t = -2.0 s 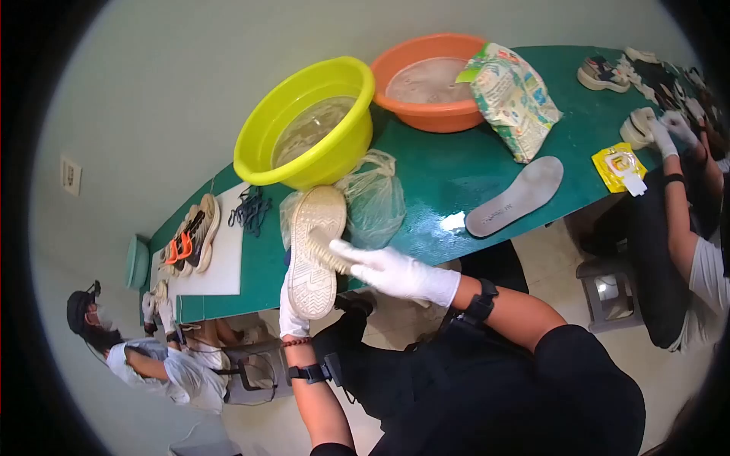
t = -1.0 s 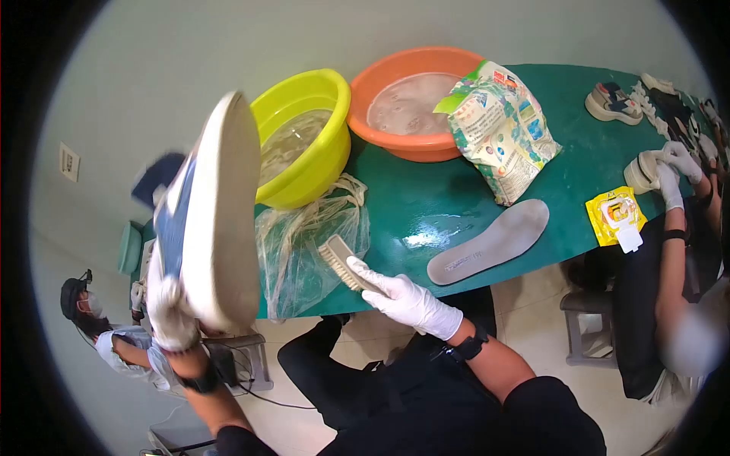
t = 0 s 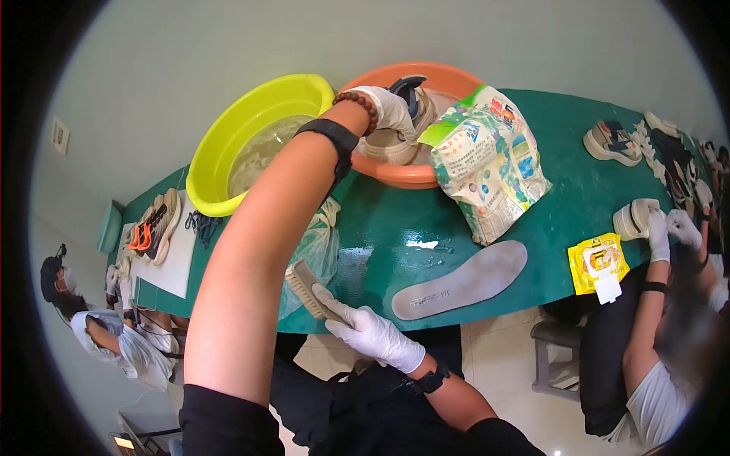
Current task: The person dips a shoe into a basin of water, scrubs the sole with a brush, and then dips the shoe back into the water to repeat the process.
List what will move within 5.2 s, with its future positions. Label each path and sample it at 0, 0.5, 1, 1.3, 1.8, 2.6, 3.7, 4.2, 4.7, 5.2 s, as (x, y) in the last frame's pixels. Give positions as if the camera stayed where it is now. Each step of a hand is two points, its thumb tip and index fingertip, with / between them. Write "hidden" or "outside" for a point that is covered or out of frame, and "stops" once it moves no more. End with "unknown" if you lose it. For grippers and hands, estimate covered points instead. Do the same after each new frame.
white and navy sneaker: (405, 120) (408, 125) (416, 122) (407, 115) (376, 102) (348, 112) (195, 299) (235, 285) (241, 283) (241, 285)
white scrub brush: (310, 291) (319, 304) (319, 305) (313, 296) (308, 294) (310, 292) (313, 291) (314, 285) (279, 298) (224, 296)
left hand: (405, 138)/(399, 119) (410, 146)/(399, 136) (400, 148)/(397, 129) (409, 151)/(395, 150) (376, 75)/(379, 86) (352, 85)/(341, 97) (174, 321)/(185, 306) (209, 298)/(225, 295) (217, 291)/(233, 284) (222, 293)/(236, 288)
right hand: (332, 327)/(319, 289) (331, 326)/(318, 289) (328, 325)/(316, 286) (328, 323)/(314, 285) (327, 325)/(316, 288) (327, 324)/(318, 288) (330, 323)/(321, 286) (328, 320)/(324, 283) (300, 330)/(290, 288) (255, 323)/(223, 299)

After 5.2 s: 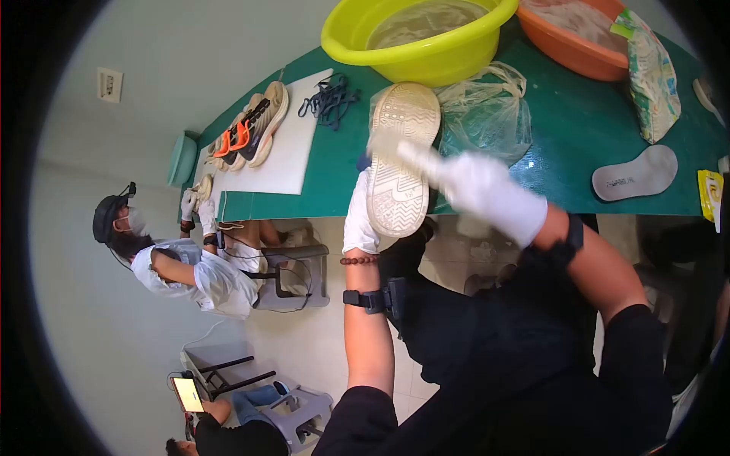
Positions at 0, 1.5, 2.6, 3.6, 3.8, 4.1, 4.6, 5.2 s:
white scrub brush: (405, 157) (450, 121) (406, 214) (436, 106) (407, 181) (424, 172) (426, 179) (406, 245)
right hand: (448, 195)/(404, 162) (457, 148)/(444, 113) (432, 246)/(414, 199) (448, 133)/(435, 100) (443, 214)/(403, 174) (449, 207)/(421, 170) (454, 216)/(431, 175) (453, 256)/(406, 244)

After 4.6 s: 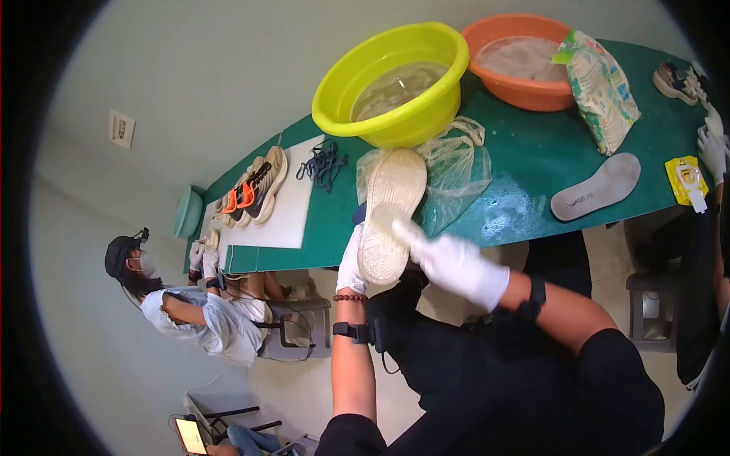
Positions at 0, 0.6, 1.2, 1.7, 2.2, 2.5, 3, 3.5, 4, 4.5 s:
white and navy sneaker: (390, 214) (390, 216) (389, 218) (388, 214) (389, 217) (389, 215) (387, 215) (385, 215) (384, 214) (386, 239)
white scrub brush: (398, 227) (386, 281) (403, 212) (386, 223) (426, 167) (423, 164) (405, 210) (418, 198) (476, 189) (485, 195)
left hand: (364, 224)/(382, 217) (366, 224)/(382, 217) (360, 225)/(377, 219) (364, 226)/(377, 216) (361, 226)/(374, 218) (366, 229)/(377, 220) (358, 225)/(373, 217) (357, 228)/(371, 218) (353, 233)/(367, 223) (339, 287)/(352, 254)
right hand: (424, 255)/(402, 223) (427, 288)/(385, 280) (422, 231)/(397, 202) (410, 249)/(382, 219) (434, 190)/(427, 165) (431, 183)/(423, 159) (421, 235)/(406, 200) (438, 232)/(430, 185) (490, 224)/(480, 182) (501, 227)/(491, 199)

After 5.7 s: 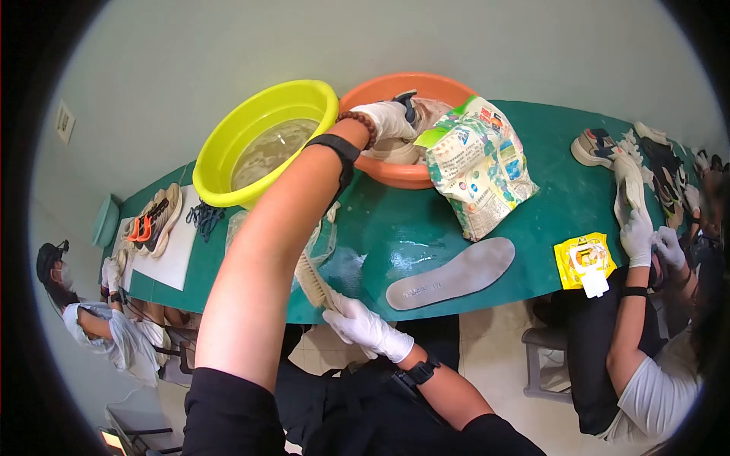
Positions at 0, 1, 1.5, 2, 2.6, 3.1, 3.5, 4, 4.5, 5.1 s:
white and navy sneaker: (411, 125) (407, 134) (413, 139) (401, 123) (363, 95) (360, 96) (359, 103) (353, 94) (347, 103) (183, 258)
left hand: (412, 138)/(402, 125) (398, 158)/(401, 152) (403, 156)/(401, 146) (398, 135)/(395, 141) (363, 64)/(367, 78) (360, 87)/(346, 93) (363, 85)/(346, 82) (352, 68)/(341, 73) (352, 90)/(338, 90) (164, 292)/(173, 269)

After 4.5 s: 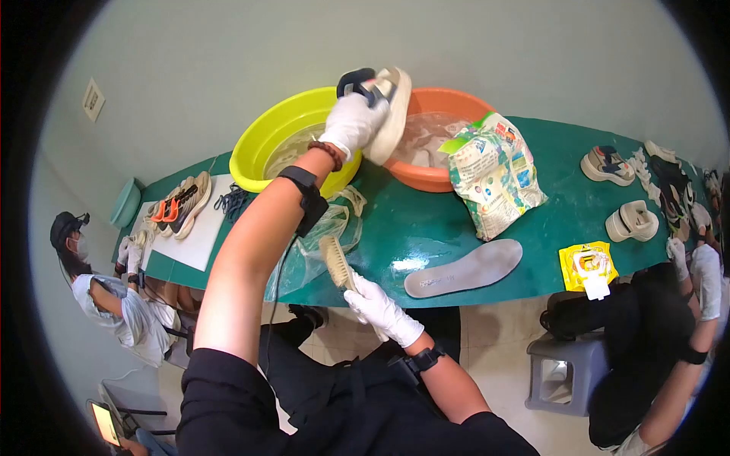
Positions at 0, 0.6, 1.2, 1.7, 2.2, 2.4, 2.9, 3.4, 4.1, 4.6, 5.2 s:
white and navy sneaker: (382, 111) (222, 230) (264, 271) (260, 269) (259, 269) (259, 268) (261, 265) (265, 268) (280, 257) stops
white scrub brush: (339, 266) (344, 263) (349, 260) (347, 260) (345, 259) (343, 258) (341, 261) (343, 260) (261, 297) (270, 269) (267, 277)
left hand: (388, 100)/(374, 99) (200, 258)/(211, 239) (242, 285)/(254, 277) (240, 282)/(252, 273) (239, 287)/(250, 278) (237, 288)/(247, 279) (237, 285)/(249, 276) (236, 279)/(253, 271) (253, 270)/(273, 267) stops
right hand: (348, 295)/(341, 267) (350, 293)/(345, 268) (353, 291)/(346, 266) (351, 291)/(345, 267) (347, 289)/(343, 270) (347, 290)/(343, 268) (345, 292)/(342, 266) (346, 293)/(345, 266) (288, 319)/(268, 295) (292, 297)/(276, 272) (287, 309)/(270, 283)

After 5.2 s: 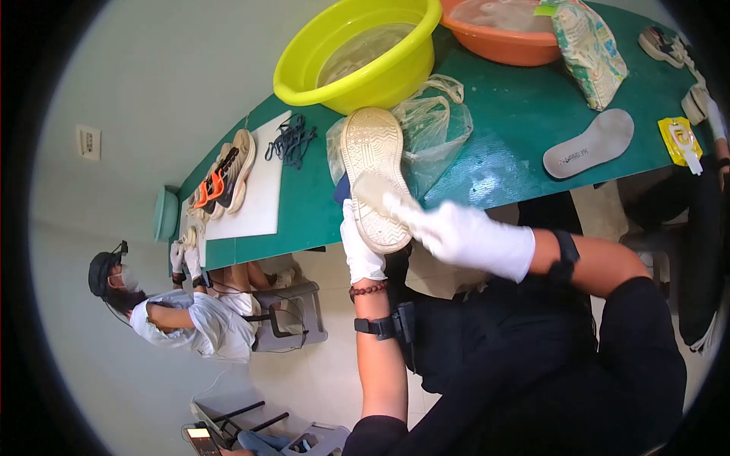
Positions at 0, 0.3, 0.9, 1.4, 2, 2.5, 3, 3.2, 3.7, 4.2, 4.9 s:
white and navy sneaker: (375, 179) (375, 178) (375, 175) (378, 180) (375, 174) (374, 180) (372, 180) (375, 179) (374, 179) (373, 179) (303, 183)
white scrub brush: (382, 195) (394, 194) (380, 229) (396, 146) (380, 228) (388, 139) (381, 136) (395, 148) (392, 134) (413, 143) (476, 164)
left hand: (344, 203)/(366, 191) (344, 201)/(368, 187) (353, 205)/(372, 198) (346, 202)/(369, 190) (344, 202)/(365, 189) (345, 201)/(364, 188) (347, 198)/(367, 185) (345, 200)/(367, 188) (342, 203)/(363, 189) (344, 205)/(363, 190) (262, 244)/(282, 215)
right hand: (420, 230)/(389, 201) (426, 222)/(400, 186) (430, 246)/(385, 229) (426, 174)/(392, 144) (431, 247)/(381, 218) (407, 157)/(385, 136) (387, 154)/(376, 148) (409, 172)/(396, 158) (401, 155)/(393, 145) (441, 163)/(419, 131) (511, 195)/(487, 155)

